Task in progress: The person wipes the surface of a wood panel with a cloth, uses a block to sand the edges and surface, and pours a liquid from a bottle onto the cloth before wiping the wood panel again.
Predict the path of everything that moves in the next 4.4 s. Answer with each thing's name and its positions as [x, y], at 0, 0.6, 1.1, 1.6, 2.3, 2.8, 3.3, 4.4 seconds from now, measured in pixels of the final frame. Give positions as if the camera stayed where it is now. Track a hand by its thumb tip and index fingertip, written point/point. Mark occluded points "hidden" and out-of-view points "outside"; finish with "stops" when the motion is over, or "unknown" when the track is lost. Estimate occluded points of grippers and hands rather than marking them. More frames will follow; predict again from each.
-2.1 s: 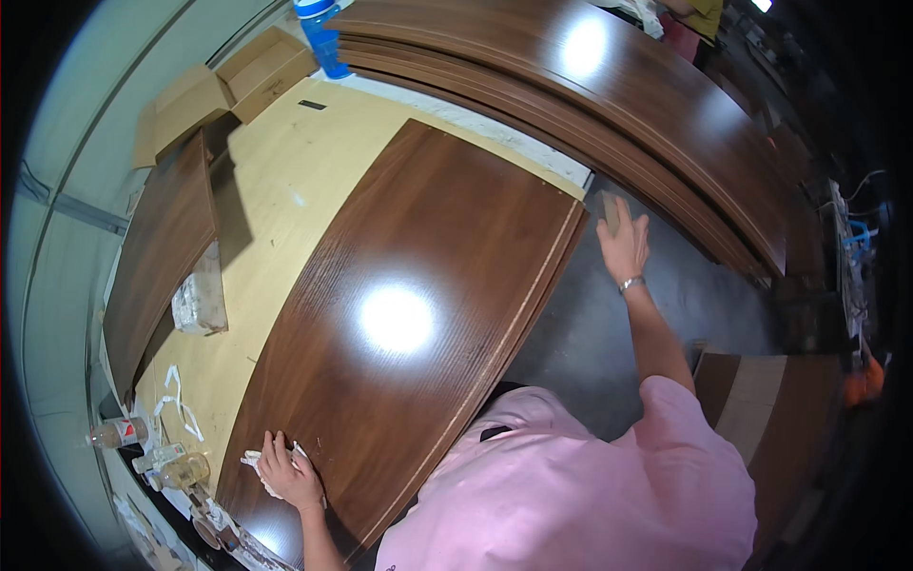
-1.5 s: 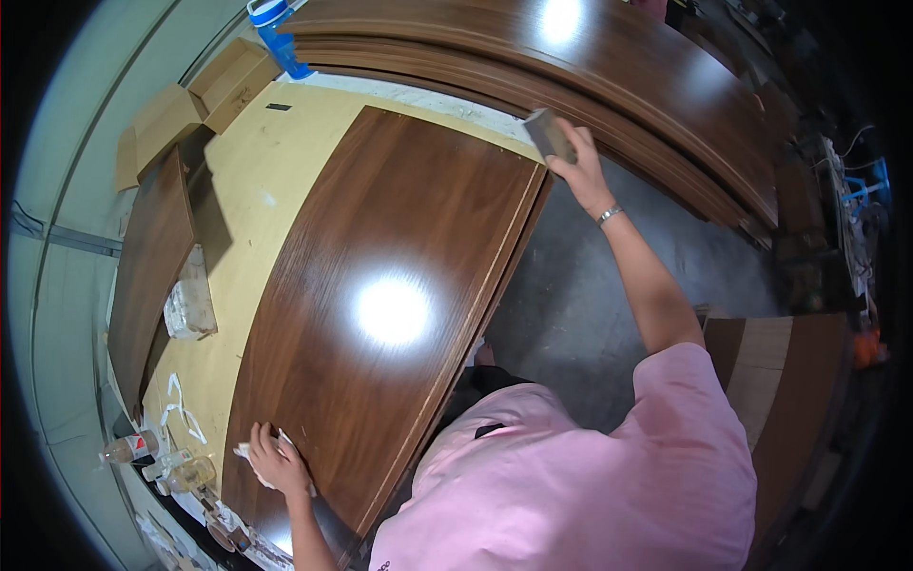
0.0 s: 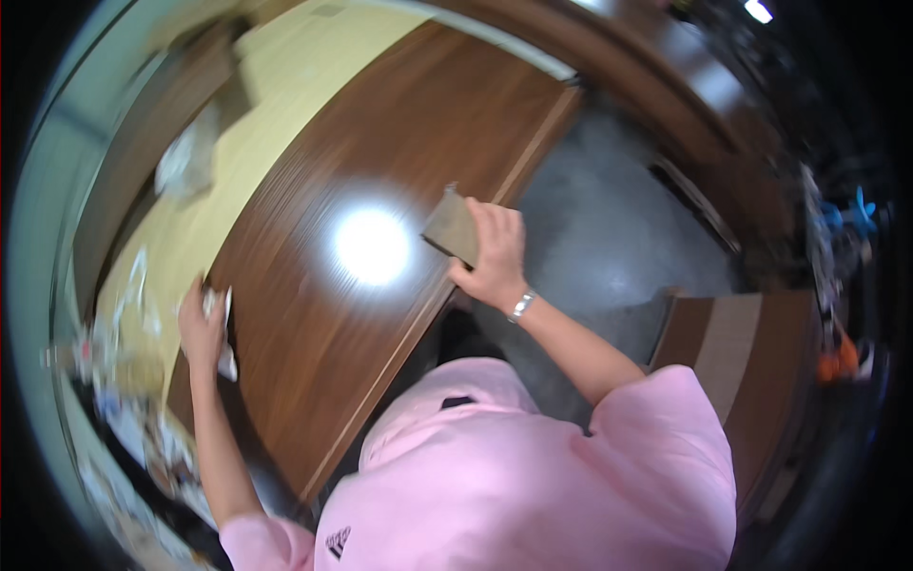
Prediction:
stained white cloth: [222, 335] [186, 366] [185, 363] [215, 395] [272, 367] [302, 293] stops
large square sanding block: [454, 227] [299, 484] [348, 419] [299, 370] [170, 425] stops
small narrow brown-stained sanding sponge: hidden hidden hidden hidden hidden [242, 484] [220, 453] [238, 468]
left hand: [219, 294]/[200, 275] [191, 334]/[185, 332] [192, 329]/[187, 330] [306, 417]/[263, 374] [199, 469]/[185, 462] [253, 489]/[241, 490] [225, 450]/[211, 448] [248, 472]/[234, 461]
right hand: [459, 259]/[473, 199] [316, 510]/[277, 488] [367, 450]/[335, 426] [301, 406]/[293, 355] [262, 348]/[244, 337] [324, 295]/[299, 290] [327, 299]/[303, 291] [330, 306]/[307, 300]

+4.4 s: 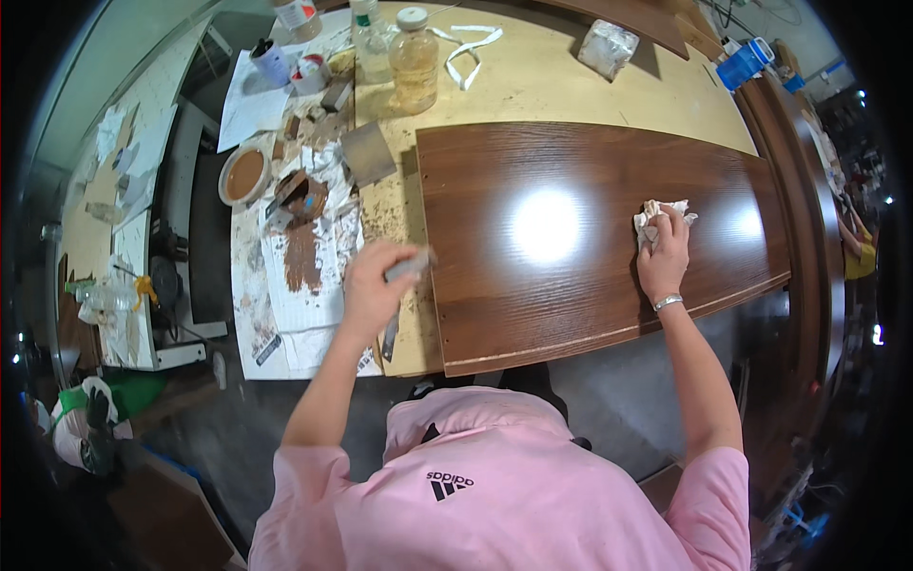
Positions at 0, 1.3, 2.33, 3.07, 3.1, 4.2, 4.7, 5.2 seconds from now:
small narrow brown-stained sanding sponge: [408, 266] [291, 285] [402, 141] [234, 184] [234, 182] [241, 176] [249, 191] [333, 229]
left hand: [413, 280]/[414, 255] [295, 290]/[288, 277] [405, 155]/[406, 132] [236, 188]/[232, 186] [233, 185]/[229, 183] [233, 164]/[234, 169] [250, 196]/[240, 195] [337, 236]/[330, 216]

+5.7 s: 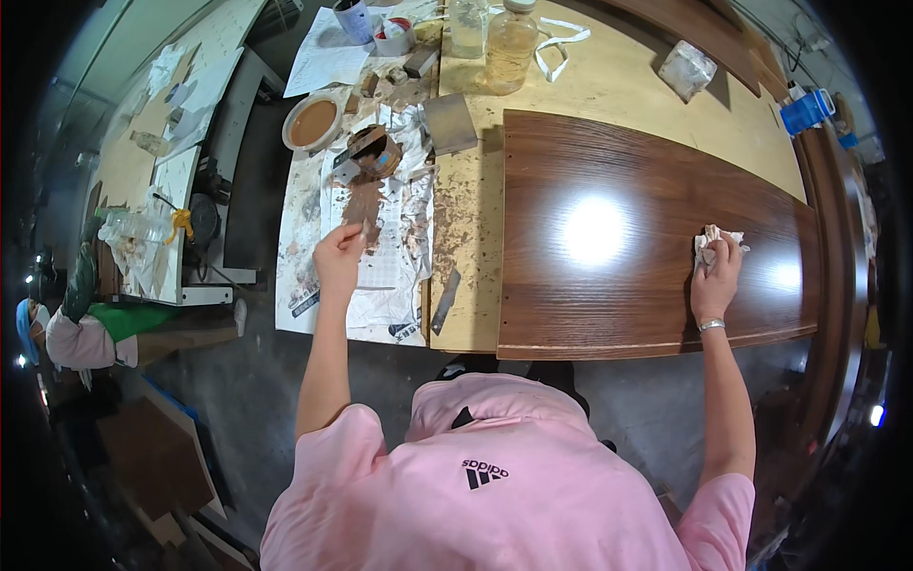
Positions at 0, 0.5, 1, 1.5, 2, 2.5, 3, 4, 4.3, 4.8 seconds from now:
stained white cloth: [716, 247] [716, 246] [717, 245] [715, 245] [716, 248] [716, 250] [717, 247] [678, 298] [678, 298] [525, 304]
small narrow brown-stained sanding sponge: [361, 231] [346, 228] [367, 225] [457, 182] [487, 118] [485, 303] [485, 357] [633, 325] [692, 306] [683, 272]
left hand: [368, 246]/[361, 230] [346, 238]/[340, 228] [350, 224]/[360, 217] [452, 198]/[455, 168] [481, 130]/[485, 110] [469, 302]/[482, 281] [470, 358]/[485, 340] [615, 312]/[626, 306] [644, 290]/[638, 278] [505, 286]/[500, 268]
right hand: [708, 263]/[712, 247] [708, 263]/[711, 247] [708, 261]/[712, 247] [705, 264]/[710, 248] [704, 265]/[708, 249] [705, 268]/[710, 251] [706, 261]/[709, 246] [649, 336]/[634, 312] [699, 299]/[697, 296] [682, 266]/[685, 267]

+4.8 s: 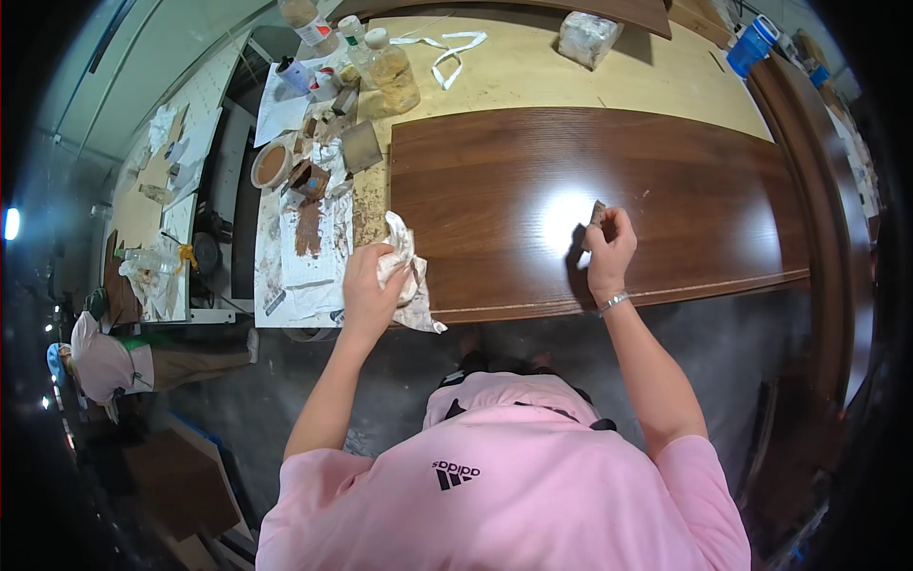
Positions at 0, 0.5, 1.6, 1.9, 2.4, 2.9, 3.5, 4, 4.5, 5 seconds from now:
stained white cloth: [405, 274] [406, 167] [397, 317] [377, 240] [407, 214] [418, 142] [418, 245] [420, 245] [418, 244] [503, 173]
small narrow brown-stained sanding sponge: [593, 228] [595, 231] [592, 218] [585, 214] [584, 217] [595, 229] [434, 115] [467, 108] [513, 109] hidden
left hand: [403, 265]/[395, 251] [392, 145]/[381, 147] [394, 301]/[383, 293] [383, 235]/[372, 230] [412, 219]/[405, 213] [418, 155]/[418, 144] [479, 276]/[478, 262] [483, 279]/[480, 260] [472, 279]/[476, 260] [524, 202]/[525, 185]
right hand: [590, 222]/[595, 223] [593, 230]/[597, 228] [589, 219]/[593, 217] [581, 215]/[587, 213] [581, 221]/[587, 220] [591, 232]/[596, 229] [438, 124]/[445, 118] [464, 115]/[472, 113] [512, 118]/[520, 117] [563, 111]/[563, 110]

